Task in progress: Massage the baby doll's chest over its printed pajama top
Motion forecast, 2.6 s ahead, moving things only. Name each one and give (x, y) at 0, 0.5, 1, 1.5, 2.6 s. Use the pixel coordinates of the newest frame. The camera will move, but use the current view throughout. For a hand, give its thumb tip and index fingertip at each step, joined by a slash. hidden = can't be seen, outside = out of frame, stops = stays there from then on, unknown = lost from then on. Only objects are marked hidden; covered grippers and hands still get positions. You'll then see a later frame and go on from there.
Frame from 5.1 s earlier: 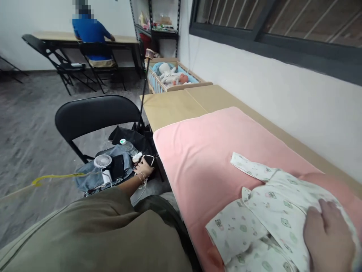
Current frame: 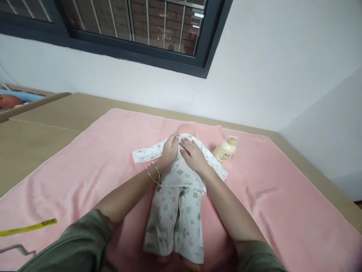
left hand: (177, 136)/(181, 137) (175, 139)/(179, 138) (176, 142)/(179, 140) (181, 145)/(181, 141) (179, 144)/(182, 141)
right hand: (182, 149)/(177, 142) (181, 150)/(178, 142) (180, 149)/(179, 141) (185, 151)/(186, 144) (181, 155)/(183, 145)

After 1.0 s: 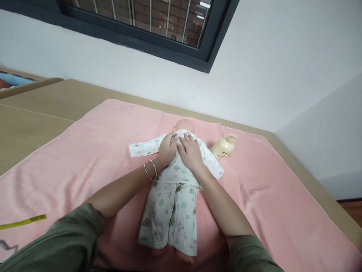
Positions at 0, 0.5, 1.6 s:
right hand: (179, 145)/(178, 137) (184, 147)/(185, 140) (180, 150)/(182, 140)

